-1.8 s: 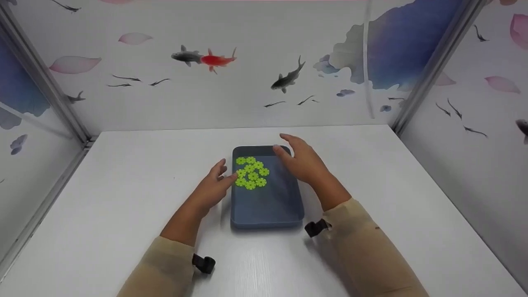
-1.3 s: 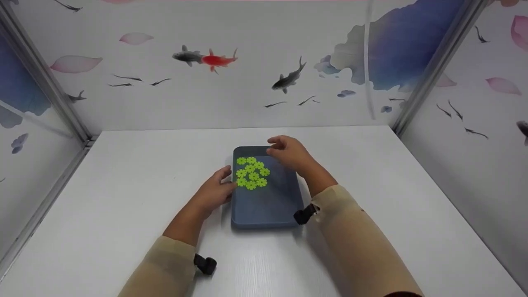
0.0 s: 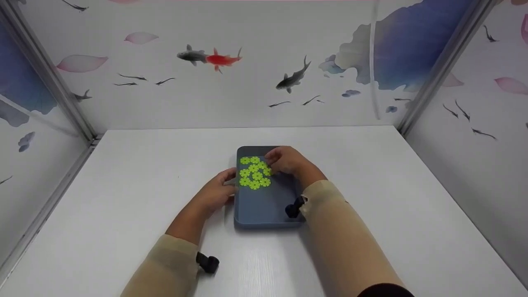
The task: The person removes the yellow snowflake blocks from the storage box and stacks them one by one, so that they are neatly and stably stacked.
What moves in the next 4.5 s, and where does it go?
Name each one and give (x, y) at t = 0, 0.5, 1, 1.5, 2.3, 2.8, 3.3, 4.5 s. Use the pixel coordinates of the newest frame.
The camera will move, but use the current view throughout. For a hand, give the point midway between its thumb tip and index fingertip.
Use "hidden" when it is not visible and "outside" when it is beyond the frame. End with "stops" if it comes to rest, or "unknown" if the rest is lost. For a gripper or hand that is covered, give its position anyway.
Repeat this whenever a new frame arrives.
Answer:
yellow snowflake block: (267, 172) (267, 172) (267, 171) (266, 168) (269, 151) (296, 151) (312, 155) (319, 167)
right hand: (273, 166) (273, 170) (272, 168) (270, 163) (277, 145) (303, 146) (320, 150) (328, 163)

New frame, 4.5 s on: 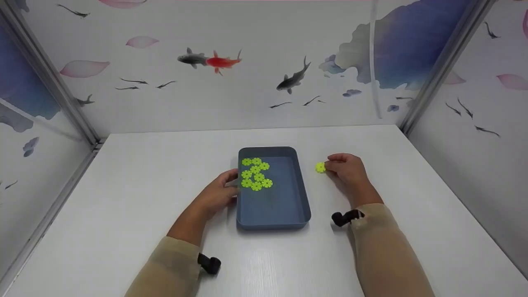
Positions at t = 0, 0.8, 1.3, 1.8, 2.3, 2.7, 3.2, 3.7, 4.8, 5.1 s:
right hand: (330, 163) (329, 162) (322, 153) (296, 150) (272, 147) (266, 154) (269, 161) stops

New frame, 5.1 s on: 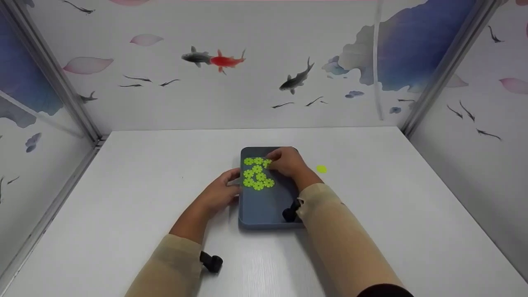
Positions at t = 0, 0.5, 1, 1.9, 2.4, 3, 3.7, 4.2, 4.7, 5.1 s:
yellow snowflake block: (267, 163) (264, 159) (271, 142) (315, 145) (325, 156) (324, 166) stops
right hand: (271, 163) (270, 157) (278, 141) (323, 146) (332, 155) (331, 164) (331, 166) (332, 167) (332, 163) (319, 154)

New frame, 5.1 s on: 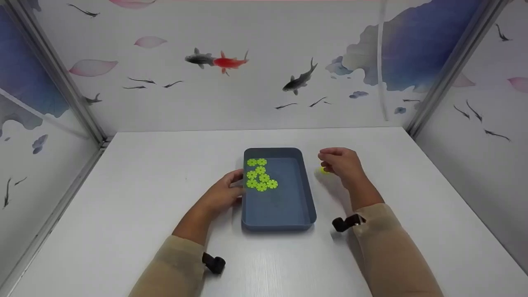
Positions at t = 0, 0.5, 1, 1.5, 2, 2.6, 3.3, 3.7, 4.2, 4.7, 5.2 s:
yellow snowflake block: (272, 184) (272, 184) (272, 184) (272, 184) (272, 185) (272, 185) (272, 182) (271, 181) (266, 172) (271, 159) (298, 153)
right hand: (322, 155) (297, 152) (275, 158) (273, 171) (275, 180) (276, 184) (276, 184) (276, 179) (272, 168) (277, 157) (305, 150)

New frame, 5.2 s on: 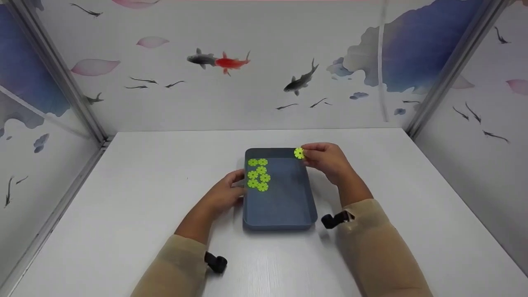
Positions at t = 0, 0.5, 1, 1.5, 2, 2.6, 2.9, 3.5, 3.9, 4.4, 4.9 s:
yellow snowflake block: (299, 153) (319, 155) (328, 161) (329, 166) (328, 169) stops
right hand: (306, 151) (324, 153) (335, 159) (337, 165) (336, 166) (337, 167) (338, 167) (338, 166) (335, 159) (320, 155) (290, 148)

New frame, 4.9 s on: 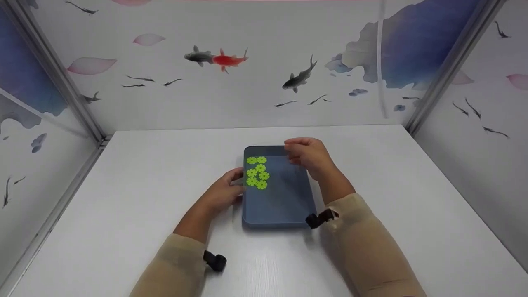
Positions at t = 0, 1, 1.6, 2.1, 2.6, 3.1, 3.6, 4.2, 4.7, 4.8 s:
right hand: (288, 146) (267, 152) (268, 157) (268, 159) stops

